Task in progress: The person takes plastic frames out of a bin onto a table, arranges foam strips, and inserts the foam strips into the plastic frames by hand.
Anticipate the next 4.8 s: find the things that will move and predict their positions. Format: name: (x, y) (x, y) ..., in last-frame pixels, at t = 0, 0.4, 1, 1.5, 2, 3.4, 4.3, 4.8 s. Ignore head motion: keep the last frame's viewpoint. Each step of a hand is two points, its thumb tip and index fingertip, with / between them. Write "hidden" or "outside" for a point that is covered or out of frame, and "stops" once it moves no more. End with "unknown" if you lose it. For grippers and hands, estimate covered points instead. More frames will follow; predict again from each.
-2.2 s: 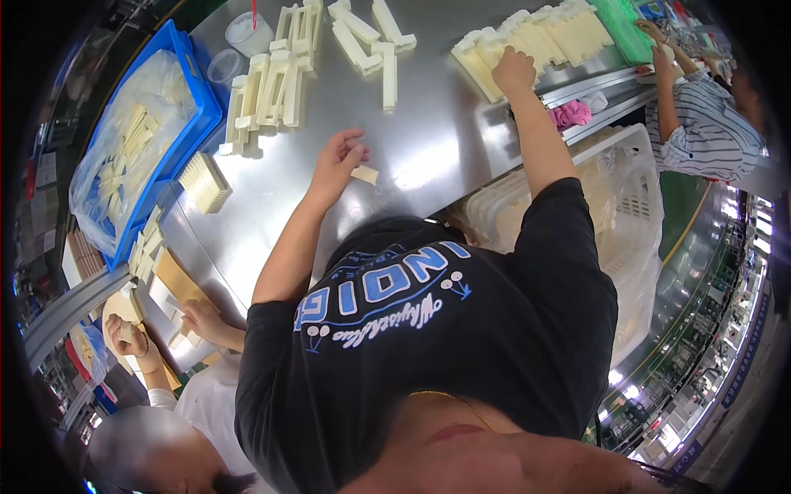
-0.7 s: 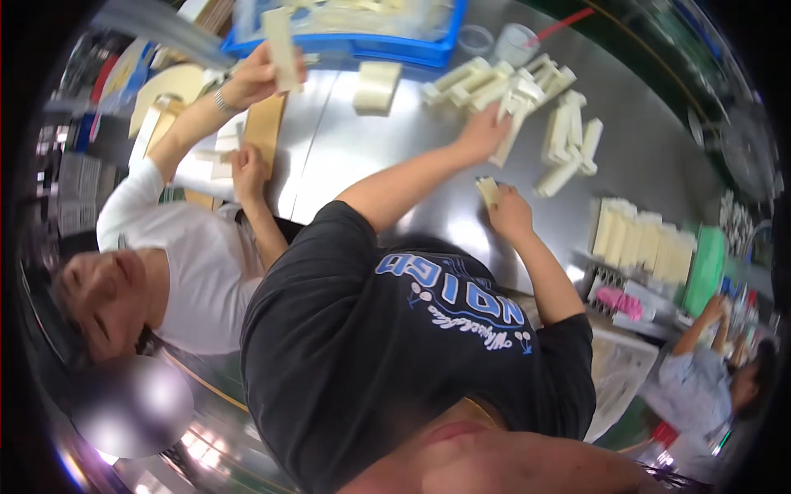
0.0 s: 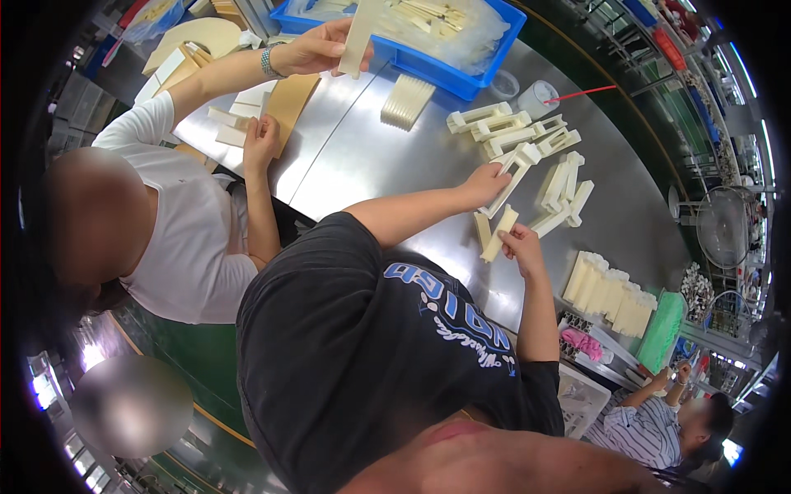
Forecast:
white plastic frame: (509, 179) (509, 194) (530, 204) (549, 209) (551, 207) (600, 279) stops
cream foam strip: (499, 233) (528, 228) (563, 236) (571, 232) (571, 226) (604, 282) stops
white plastic frame: (513, 138) (513, 138) (513, 138) (513, 138) (513, 138) (513, 138) (516, 177) (531, 194)
cream foam strip: (483, 231) (483, 231) (483, 231) (483, 231) (483, 231) (483, 231) (521, 236) (533, 214)
left hand: (508, 177)/(504, 185) (507, 193)/(500, 194) (509, 193)/(516, 190) (518, 192)/(525, 187) (517, 189)/(522, 188) (498, 157)/(502, 147) (504, 181)/(501, 168) (525, 190)/(528, 195)
right hand: (499, 231)/(500, 234) (529, 225)/(522, 223) (516, 221)/(546, 208) (521, 218)/(553, 206) (526, 218)/(543, 201) (573, 253)/(574, 249) (525, 231)/(519, 234) (541, 210)/(553, 201)

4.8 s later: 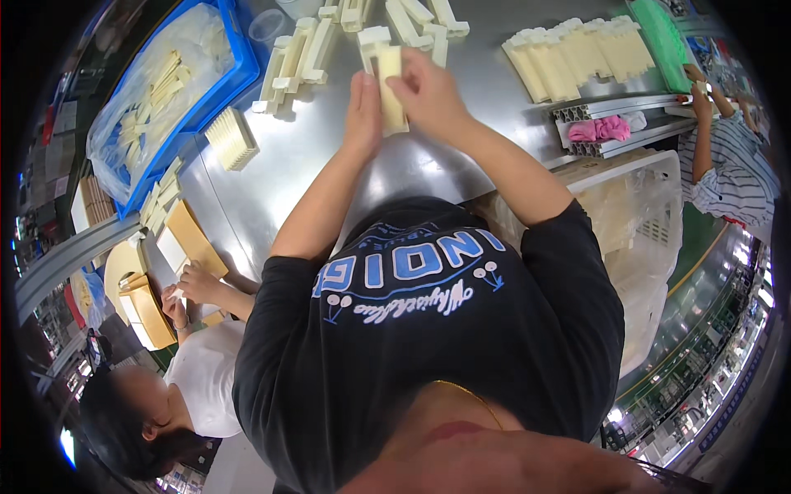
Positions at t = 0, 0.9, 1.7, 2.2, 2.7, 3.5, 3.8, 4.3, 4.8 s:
white plastic frame: (376, 72) (403, 56) hidden hidden hidden hidden hidden hidden hidden
cream foam strip: (392, 89) (381, 63) hidden hidden hidden hidden hidden hidden hidden
left hand: (366, 77)/(379, 72) (391, 75)/(382, 59) (684, 351)/(703, 247) outside (246, 441)/(364, 473) (323, 202)/(338, 193) (328, 228)/(338, 220) (310, 251)/(313, 242) (333, 276)/(329, 270)
right hand: (391, 78)/(394, 55) (394, 87)/(387, 61) (550, 53)/(551, 45) (518, 24)/(515, 15) (361, 105)/(353, 100) (355, 196)/(342, 189) (350, 189)/(332, 183) (329, 172)/(319, 170) (343, 214)/(335, 216)

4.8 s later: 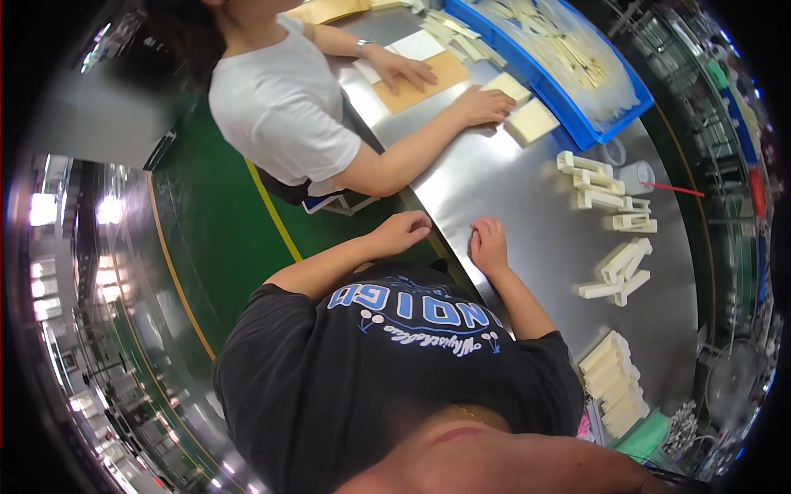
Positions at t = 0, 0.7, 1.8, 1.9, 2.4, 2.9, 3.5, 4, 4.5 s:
left hand: (427, 231)/(428, 225) (228, 254)/(230, 249) (187, 126)/(189, 127) (190, 104)/(192, 105) (255, 18)/(257, 7) outside (299, 1)/outside outside (309, 1)/outside
right hand: (478, 232)/(476, 225) (238, 243)/(236, 240) (231, 71)/(233, 69) (242, 57)/(245, 53) outside outside outside outside (312, 1)/outside

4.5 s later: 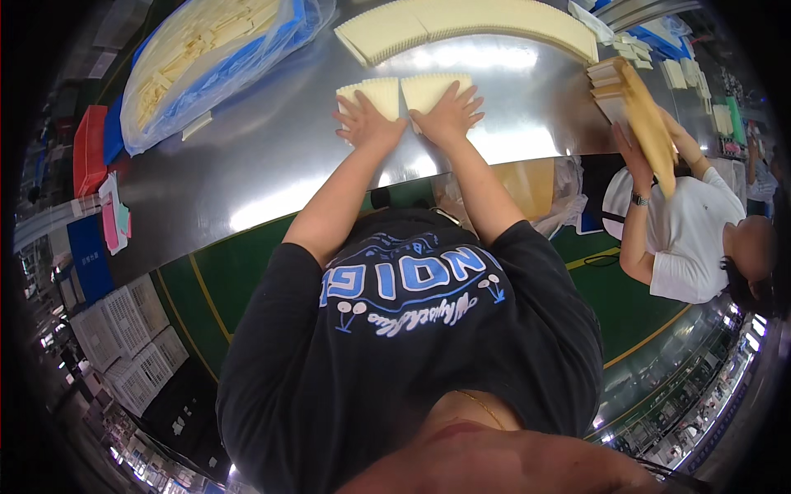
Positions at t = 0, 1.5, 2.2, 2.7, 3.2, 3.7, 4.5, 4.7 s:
stack of cream foam strips: (370, 100) (375, 93) (361, 101) (376, 98) (351, 94) (346, 92) (519, 245) (585, 344)
stack of cream foam strips: (435, 94) (436, 92) (426, 107) (432, 110) (413, 98) (397, 90) (545, 271) (580, 362)
left hand: (403, 120)/(353, 92) (371, 91)/(386, 82) (344, 118)/(368, 95) (363, 112)/(385, 97) (334, 108)/(362, 85) (333, 108)/(360, 86) (500, 260)/(519, 240) (564, 346)/(571, 338)
right hand: (413, 113)/(462, 83) (416, 120)/(460, 79) (460, 98)/(453, 101) (440, 105)/(456, 98) (414, 107)/(426, 95) (384, 112)/(407, 85) (522, 277)/(546, 248) (563, 358)/(580, 341)

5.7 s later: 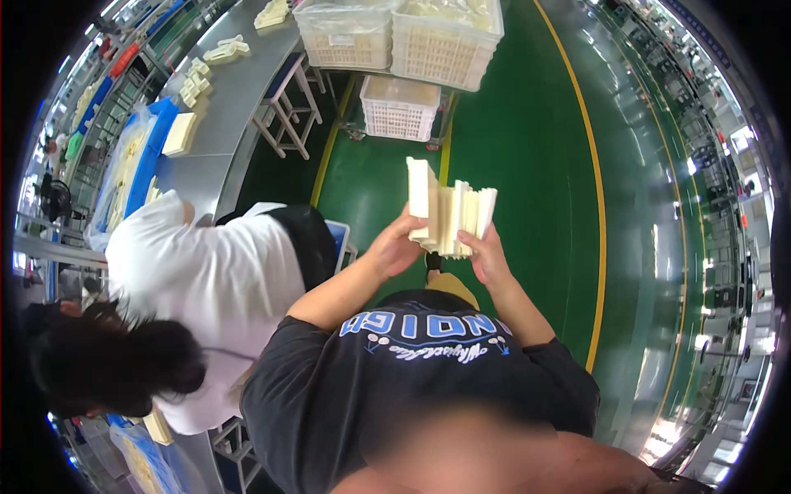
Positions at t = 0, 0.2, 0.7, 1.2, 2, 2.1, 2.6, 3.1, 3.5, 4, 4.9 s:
stack of cream foam strips: (424, 203) (395, 103) (284, 52) (222, 76) (207, 120) (204, 123) (204, 122) (199, 105) stops
stack of cream foam strips: (467, 219) (436, 135) (323, 74) (244, 90) (236, 101) (234, 99) (242, 98) (240, 92) (248, 95) stops
left hand: (424, 222)/(438, 201) (392, 135)/(406, 126) (292, 80)/(299, 76) (227, 97)/(228, 100) (234, 134)/(205, 151) (233, 136)/(202, 152) (234, 132)/(204, 150) (242, 90)/(231, 94) (241, 89)/(230, 90) (246, 88)/(239, 94) (239, 94)/(235, 97)
right hand: (459, 232)/(469, 207) (432, 144)/(431, 127) (326, 76)/(319, 72) (246, 90)/(240, 94) (245, 92)/(238, 89) (244, 90)/(237, 85) (250, 75)/(246, 68) (251, 85)/(249, 82) (251, 82)/(252, 81) (254, 80)/(254, 80) (250, 86)/(249, 89)

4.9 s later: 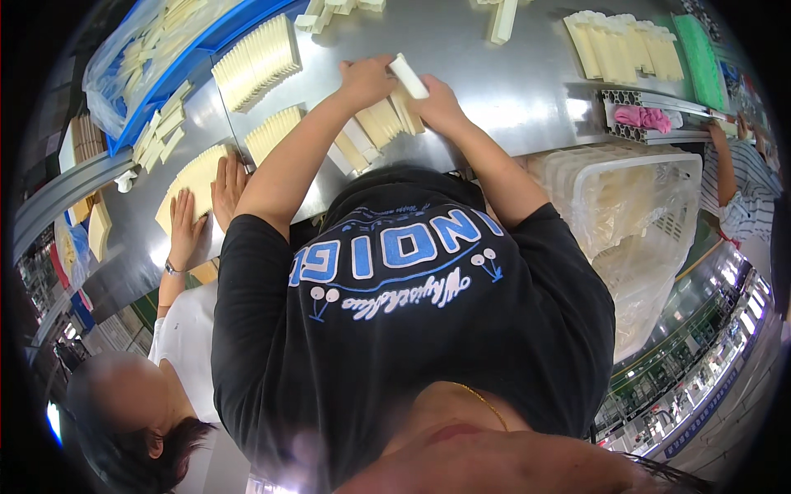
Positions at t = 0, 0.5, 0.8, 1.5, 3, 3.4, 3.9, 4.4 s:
stack of cream foam strips: (388, 115) (389, 116) (390, 116) (390, 114) (375, 112) (397, 109) (407, 87) (406, 97)
left hand: (394, 80)/(392, 63) (397, 90)/(387, 72) (391, 87)/(384, 74) (402, 86)/(390, 74) (364, 119)/(327, 102) (367, 124)/(331, 102) (358, 128)/(328, 109) (376, 118)/(359, 104)
right hand: (412, 101)/(415, 89) (404, 91)/(418, 75) (420, 84)/(436, 66) (425, 105)/(434, 92) (374, 103)/(359, 71) (364, 105)/(353, 87) (358, 103)/(353, 83) (368, 94)/(359, 87)

